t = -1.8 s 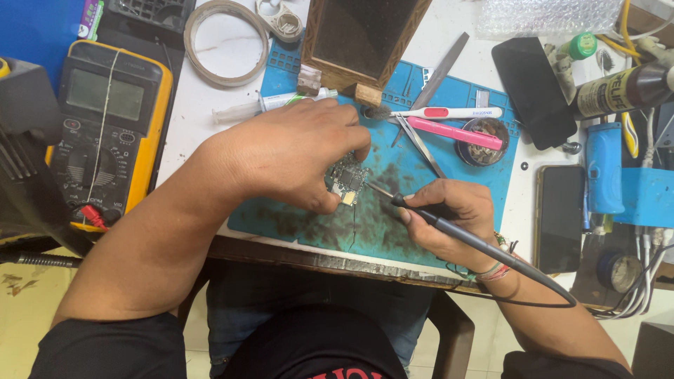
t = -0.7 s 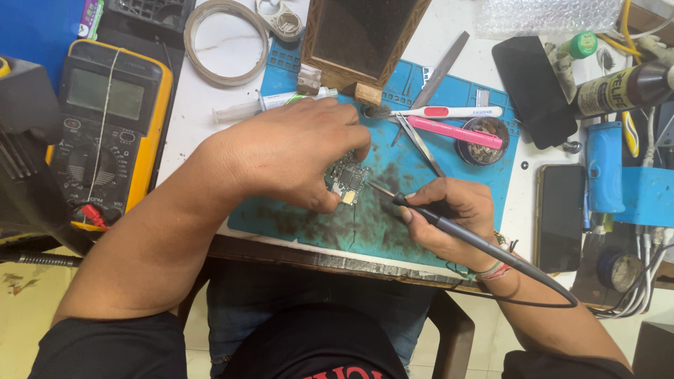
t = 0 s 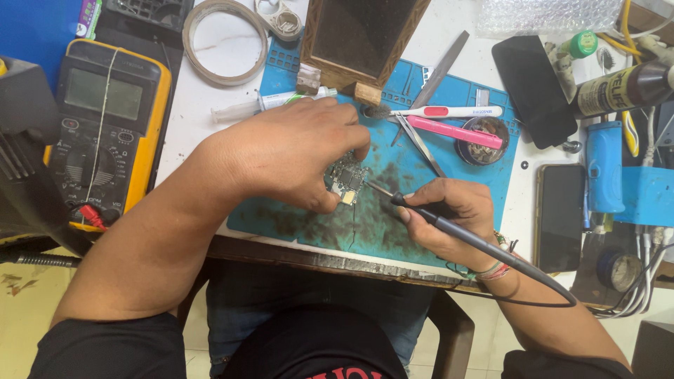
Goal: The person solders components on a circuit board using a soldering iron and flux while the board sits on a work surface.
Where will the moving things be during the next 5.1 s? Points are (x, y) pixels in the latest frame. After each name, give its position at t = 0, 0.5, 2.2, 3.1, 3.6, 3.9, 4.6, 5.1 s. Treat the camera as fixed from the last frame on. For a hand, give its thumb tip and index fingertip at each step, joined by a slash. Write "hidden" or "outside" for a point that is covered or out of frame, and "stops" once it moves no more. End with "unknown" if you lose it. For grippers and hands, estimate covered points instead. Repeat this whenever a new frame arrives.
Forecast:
left hand: (327, 203)/(350, 158) (326, 204)/(351, 158) (328, 204)/(350, 158) (328, 205)/(349, 158) (330, 204)/(348, 158) (341, 205)/(349, 156) stops

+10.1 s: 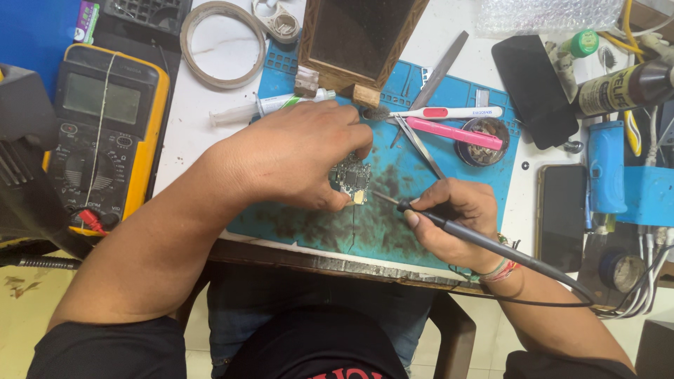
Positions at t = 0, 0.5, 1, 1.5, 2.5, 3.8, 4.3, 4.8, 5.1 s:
left hand: (341, 206)/(351, 156) (341, 206)/(350, 157) (355, 201)/(357, 134) (341, 205)/(356, 158) (335, 205)/(345, 159) (344, 209)/(353, 167) stops
right hand: (411, 213)/(421, 209) (409, 216)/(418, 211) (425, 202)/(433, 201) (421, 207)/(431, 203) (414, 208)/(423, 201) stops

